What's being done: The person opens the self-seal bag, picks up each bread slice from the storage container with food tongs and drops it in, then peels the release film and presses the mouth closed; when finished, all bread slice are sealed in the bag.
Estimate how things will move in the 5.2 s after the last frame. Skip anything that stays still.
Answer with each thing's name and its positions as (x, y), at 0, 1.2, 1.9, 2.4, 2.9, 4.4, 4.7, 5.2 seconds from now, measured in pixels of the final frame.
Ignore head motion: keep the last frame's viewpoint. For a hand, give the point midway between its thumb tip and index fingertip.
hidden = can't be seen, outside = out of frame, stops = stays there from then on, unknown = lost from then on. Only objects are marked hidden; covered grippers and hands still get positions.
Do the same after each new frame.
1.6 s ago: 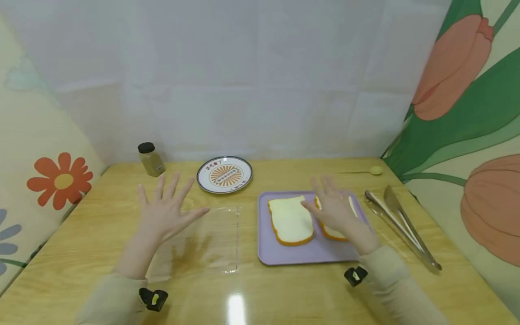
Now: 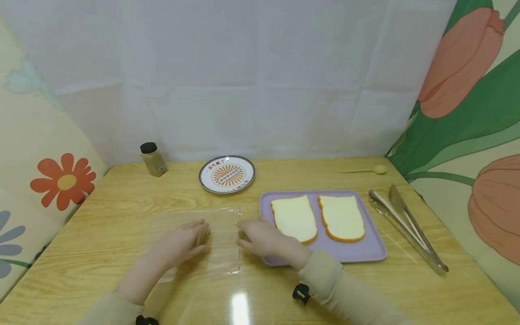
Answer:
left hand: (194, 235) (189, 246) (186, 240) (190, 236) (194, 229) (187, 224) (187, 225) (181, 221)
right hand: (223, 238) (221, 242) (224, 242) (224, 243) (223, 242) (193, 236) (192, 238) (200, 235)

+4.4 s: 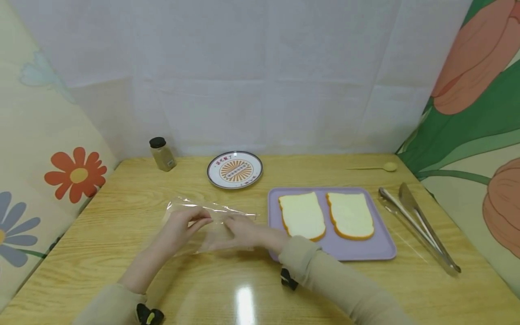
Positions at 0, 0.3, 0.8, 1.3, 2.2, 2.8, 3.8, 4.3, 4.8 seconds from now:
right hand: (202, 231) (201, 233) (208, 231) (210, 234) (209, 235) (223, 223) (385, 215) (400, 235) unknown

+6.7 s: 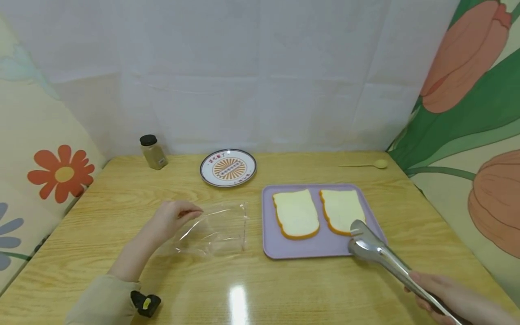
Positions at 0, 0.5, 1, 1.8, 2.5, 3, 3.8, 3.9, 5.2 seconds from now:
metal food tongs: (401, 271) (385, 271) (381, 262) (368, 242) (371, 239) (359, 240) (316, 246) (313, 244) (297, 243)
white bread slice: (342, 211) (342, 211) (342, 207) (342, 206) (335, 198) (313, 203) (264, 228) (262, 228) (245, 235)
right hand: (390, 282) (369, 283) (363, 273) (348, 248) (354, 248) (343, 250) (305, 253) (302, 252) (289, 247)

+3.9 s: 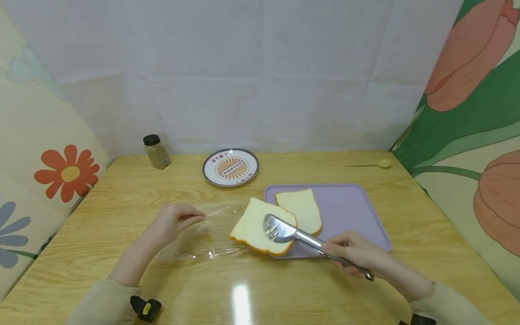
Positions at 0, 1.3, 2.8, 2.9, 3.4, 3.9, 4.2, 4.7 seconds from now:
clear plastic self-seal bag: (201, 234) (199, 235) (197, 233) (197, 234) (193, 232) (191, 238) (190, 238) (188, 234)
metal food tongs: (315, 244) (299, 243) (294, 246) (294, 246) (294, 246) (289, 245) stops
white bread slice: (264, 227) (247, 235) (241, 241) (241, 242) (240, 241) (235, 244) (236, 242) (235, 239)
right hand: (304, 251) (291, 246) (287, 249) (287, 250) (284, 249) (281, 249) stops

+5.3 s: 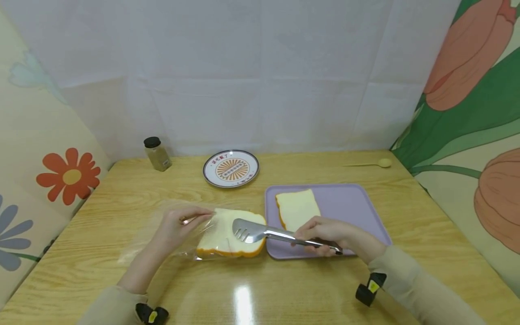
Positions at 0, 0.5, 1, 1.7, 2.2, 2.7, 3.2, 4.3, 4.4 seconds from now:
metal food tongs: (285, 237) (288, 233) (284, 236) (280, 234) (276, 231) (270, 232) stops
white bread slice: (232, 233) (236, 227) (228, 236) (226, 231) (222, 228) (217, 230) (216, 232) stops
left hand: (195, 215) (191, 213) (195, 212) (201, 217) (198, 214) (201, 215) (202, 212) stops
right hand: (278, 241) (279, 238) (278, 241) (272, 237) (267, 236) (262, 236) stops

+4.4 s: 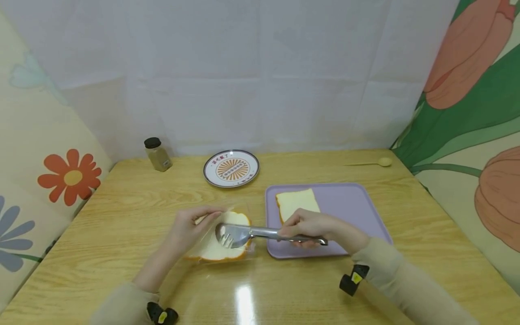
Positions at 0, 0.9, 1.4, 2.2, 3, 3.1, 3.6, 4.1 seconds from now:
metal food tongs: (271, 234) (269, 231) (267, 232) (261, 233) (262, 234) (267, 231) (264, 233) (283, 229)
white bread slice: (218, 236) (215, 228) (215, 228) (209, 231) (202, 236) stops
left hand: (206, 212) (205, 214) (203, 215) (203, 215) (188, 207) (187, 207) (196, 212) (192, 207)
right hand: (263, 237) (258, 235) (258, 236) (250, 237) (254, 238) (258, 236) (257, 236) (275, 233)

